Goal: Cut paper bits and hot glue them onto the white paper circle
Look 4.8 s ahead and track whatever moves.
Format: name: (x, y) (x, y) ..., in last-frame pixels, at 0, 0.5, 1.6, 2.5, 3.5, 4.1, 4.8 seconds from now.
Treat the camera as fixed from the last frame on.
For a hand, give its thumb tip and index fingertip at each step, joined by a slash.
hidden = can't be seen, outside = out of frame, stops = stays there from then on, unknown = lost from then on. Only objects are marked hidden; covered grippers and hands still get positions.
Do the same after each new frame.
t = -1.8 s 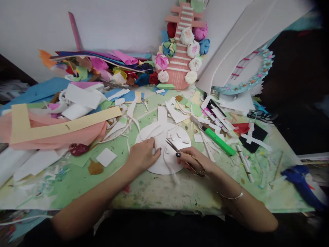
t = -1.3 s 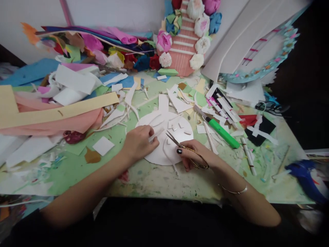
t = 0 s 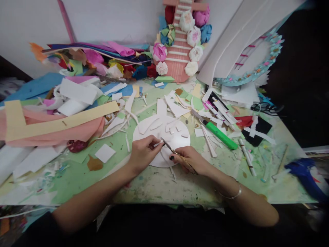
gold-handled scissors: (178, 156) (182, 155) (187, 149) (194, 144) (198, 142) (201, 128) (202, 128)
thin white paper strip: hidden hidden hidden hidden (181, 92) (178, 90) (168, 128)
left hand: (162, 143)/(159, 145) (160, 140)/(156, 139) (151, 107)/(150, 110) (161, 85)/(159, 84) (179, 92)/(175, 92) (176, 82)/(169, 82) (161, 128)/(158, 126)
right hand: (169, 156)/(178, 165) (174, 154)/(182, 164) (184, 139)/(184, 154) (190, 134)/(187, 149) (195, 133)/(190, 147) (200, 134)/(203, 135) (201, 134)/(203, 135)

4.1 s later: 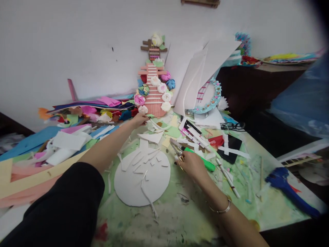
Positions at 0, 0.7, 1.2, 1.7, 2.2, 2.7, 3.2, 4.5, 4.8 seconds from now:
gold-handled scissors: (179, 154) (177, 157) (173, 160) (171, 163) hidden hidden hidden (155, 173) (155, 173)
thin white paper strip: (156, 125) (145, 161) (145, 167) (145, 167) hidden hidden hidden hidden hidden
wide white paper piece: hidden hidden hidden hidden (148, 161) (144, 167) (143, 167) (169, 120) (151, 137)
left hand: (153, 119)/(148, 120) (140, 162)/(138, 160) (135, 173)/(135, 164) (128, 172)/(129, 168) (132, 172)/(132, 170) (132, 167)/(135, 161) (133, 167)/(135, 163) (133, 168)/(133, 164) (132, 169)/(132, 163)
right hand: (178, 161)/(182, 161) (179, 161)/(183, 161) (178, 163)/(181, 159) (180, 160)/(182, 159) (156, 156)/(152, 152) (153, 162)/(150, 158) (153, 164)/(150, 161) (175, 128)/(177, 126) (162, 136)/(162, 135)

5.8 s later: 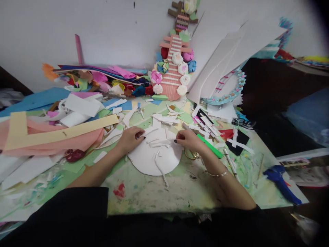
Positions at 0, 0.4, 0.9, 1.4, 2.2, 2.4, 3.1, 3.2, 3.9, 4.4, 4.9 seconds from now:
gold-handled scissors: (190, 150) (190, 150) (190, 150) (190, 150) (192, 143) (184, 156) (161, 166) (161, 166) (163, 167) (160, 168) (158, 170)
small white paper scrap: (174, 140) (184, 120) (178, 113) (170, 118) (170, 121) stops
flat white paper strip: (151, 131) (152, 135) (148, 130) (145, 132) (151, 133) (154, 135) (153, 150) (153, 150) (150, 150) (146, 147) (147, 142)
left hand: (143, 137)/(144, 134) (144, 139)/(146, 135) (140, 136)/(142, 132) (140, 135)/(140, 130) (146, 140)/(143, 137) (147, 142)/(143, 141) (148, 153)/(146, 154) (148, 153)/(145, 153) (145, 151)/(144, 149) (137, 143)/(142, 143) (142, 138)/(139, 136)
right hand: (176, 141)/(177, 142) (187, 121)/(191, 122) (185, 107)/(189, 109) (176, 117)/(177, 115) (193, 147)/(195, 138) (184, 151)/(181, 153) (161, 155)/(166, 168) (161, 155)/(165, 168) (164, 151)/(162, 165) (166, 147)/(159, 161) (163, 156)/(163, 169)

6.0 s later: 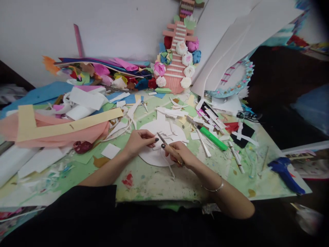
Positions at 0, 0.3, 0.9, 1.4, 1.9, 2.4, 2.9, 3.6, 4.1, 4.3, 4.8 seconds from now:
gold-handled scissors: (170, 149) (183, 143) (193, 145) (186, 145) (175, 143) (177, 144) (173, 148) (174, 148) (176, 148) (175, 150) (183, 144)
long curved white paper strip: (169, 164) (169, 164) (169, 164) (164, 133) (163, 137) (158, 132) hidden hidden hidden hidden hidden
left hand: (159, 139)/(156, 139) (158, 141)/(158, 136) (160, 154)/(168, 155) (155, 128)/(155, 124) (159, 137)/(158, 137) (155, 133)/(157, 129) (159, 138)/(157, 130) (158, 135)/(153, 134) (158, 139)/(157, 139) (158, 140)/(159, 142) (160, 141)/(161, 140)
right hand: (162, 144)/(167, 155) (179, 135)/(180, 147) (189, 139)/(188, 151) (180, 142)/(183, 150) (165, 140)/(170, 149) (169, 141)/(173, 152) (165, 146)/(170, 156) (166, 147)/(172, 157) (168, 144)/(172, 158) (167, 146)/(172, 159) (175, 138)/(177, 152)

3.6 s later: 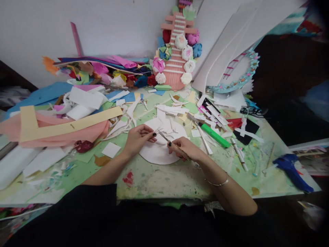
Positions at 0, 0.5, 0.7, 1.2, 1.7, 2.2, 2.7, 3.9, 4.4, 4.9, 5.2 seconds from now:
gold-handled scissors: (174, 146) (176, 146) (175, 148) (183, 142) (196, 131) (188, 137) (179, 143) (178, 145) (179, 145) (186, 138) (182, 142)
narrow white paper strip: hidden hidden hidden hidden (173, 120) (164, 118) (161, 126) (160, 131) (162, 133) hidden hidden
small white paper strip: hidden hidden hidden hidden hidden hidden hidden hidden hidden (162, 118) (165, 124)
left hand: (157, 133)/(152, 133) (157, 137)/(156, 137) (157, 139)/(158, 140) (160, 139)/(161, 138) (171, 119)/(175, 123) (162, 124)/(159, 123) (158, 131)/(155, 130) (158, 134)/(156, 136) (161, 137)/(158, 139) (160, 122)/(160, 124) (163, 126)/(162, 129)
right hand: (165, 145)/(172, 155) (167, 142)/(172, 157) (166, 144)/(172, 157) (174, 136)/(177, 150) (194, 119)/(187, 135) (183, 129)/(181, 145) (173, 141)/(174, 153) (171, 141)/(175, 156) (171, 141)/(178, 154) (180, 130)/(180, 146) (177, 135)/(176, 151)

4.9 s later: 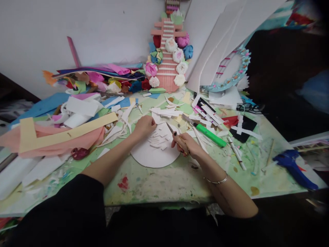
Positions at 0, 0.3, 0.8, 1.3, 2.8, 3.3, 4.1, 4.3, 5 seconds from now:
gold-handled scissors: (178, 139) (174, 143) (170, 150) (174, 145) (172, 145) (168, 151) (177, 144) (175, 149) (172, 149)
small white paper strip: (156, 121) (159, 127) (156, 134) hidden hidden hidden hidden hidden hidden
slim white paper offcut: hidden hidden hidden (128, 149) (129, 148) (143, 143) (151, 132) (148, 128) (154, 130)
left hand: (154, 125)/(155, 127) (156, 129)/(155, 132) (156, 137)/(153, 139) (130, 141)/(121, 143) (132, 150)/(126, 149) (139, 144)/(138, 145) (146, 133)/(150, 133) (143, 129)/(150, 127) (150, 130)/(152, 131)
right hand: (171, 132)/(173, 148) (168, 137)/(170, 153) (161, 148)/(170, 159) (167, 138)/(170, 154) (165, 140)/(169, 154) (161, 152)/(166, 161) (169, 135)/(173, 154) (167, 137)/(172, 158) (165, 135)/(167, 159)

